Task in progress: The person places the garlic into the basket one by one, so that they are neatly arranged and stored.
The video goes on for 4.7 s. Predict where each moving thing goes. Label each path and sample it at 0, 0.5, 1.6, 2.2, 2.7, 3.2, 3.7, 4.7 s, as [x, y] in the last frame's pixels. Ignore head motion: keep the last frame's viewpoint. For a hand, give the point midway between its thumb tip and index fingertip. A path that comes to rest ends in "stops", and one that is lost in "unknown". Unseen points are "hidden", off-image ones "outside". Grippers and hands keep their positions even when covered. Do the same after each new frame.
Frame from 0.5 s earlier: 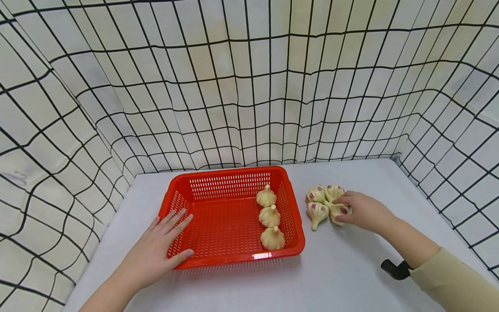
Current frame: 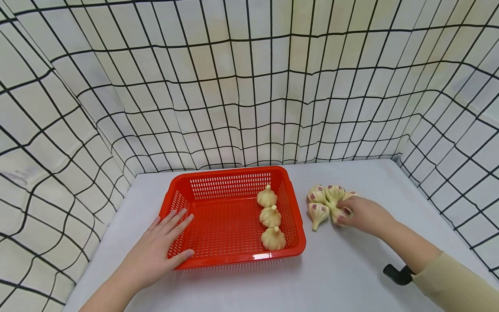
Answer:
cream garlic bulb: [341, 215] [346, 220] [341, 222] [340, 222] [342, 223] [341, 217] [333, 200] [275, 176]
right hand: [326, 214] [333, 217] [330, 214] [327, 211] [328, 212] [330, 208] [325, 191] [266, 166]

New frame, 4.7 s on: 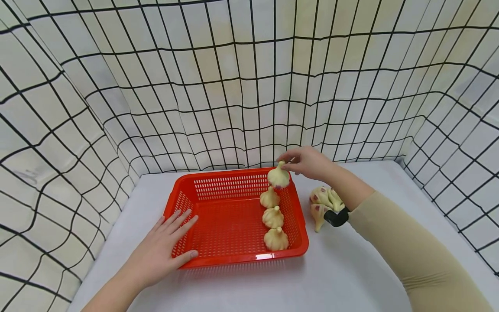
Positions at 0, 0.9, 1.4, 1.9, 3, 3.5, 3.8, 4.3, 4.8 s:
cream garlic bulb: [278, 177] [246, 188] [247, 196] [248, 200] stops
right hand: [269, 166] [235, 179] [237, 187] [240, 191] [239, 180] [254, 179] [270, 184] [299, 200] [308, 207]

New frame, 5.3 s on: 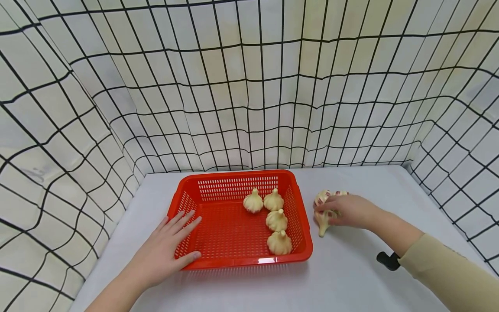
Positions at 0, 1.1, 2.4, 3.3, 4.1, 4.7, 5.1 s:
cream garlic bulb: [324, 219] [327, 228] [334, 225] [332, 225] [331, 211] [309, 191] [281, 189]
right hand: [311, 218] [314, 225] [322, 219] [315, 217] [318, 202] [296, 181] [269, 179]

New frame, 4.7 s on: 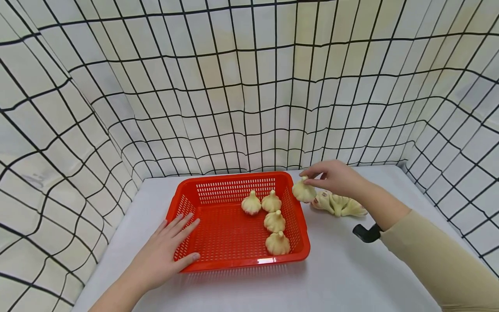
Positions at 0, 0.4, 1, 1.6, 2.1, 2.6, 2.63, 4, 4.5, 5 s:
cream garlic bulb: [304, 191] [277, 190] [252, 204] [250, 218] [252, 222] stops
right hand: [293, 182] [266, 181] [242, 195] [241, 209] [245, 211] [243, 212] [242, 212] [284, 193] [322, 194] [340, 198]

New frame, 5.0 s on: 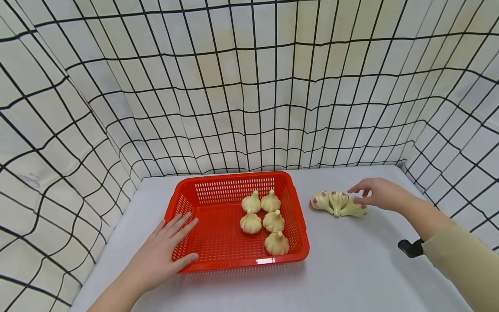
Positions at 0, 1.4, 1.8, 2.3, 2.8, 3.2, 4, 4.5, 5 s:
cream garlic bulb: [355, 208] [358, 217] [349, 226] [340, 230] [339, 230] [339, 231] [337, 231] [337, 229] [336, 222]
right hand: [340, 198] [346, 216] [338, 223] [334, 226] [335, 224] [334, 223] [324, 229] [328, 224] [332, 215]

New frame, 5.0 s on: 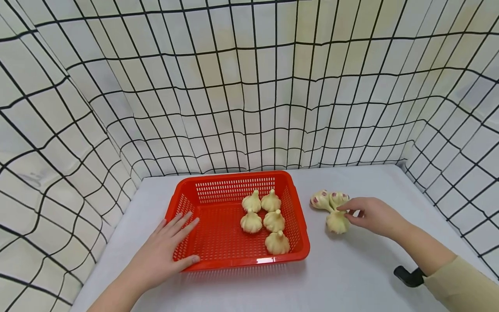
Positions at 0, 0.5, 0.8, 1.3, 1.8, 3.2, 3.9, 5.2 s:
cream garlic bulb: [337, 222] [330, 206] [318, 200] [288, 198] [265, 213] [254, 247] stops
right hand: [332, 215] [326, 198] [314, 191] [282, 187] [257, 203] [243, 239] [244, 228] [321, 199]

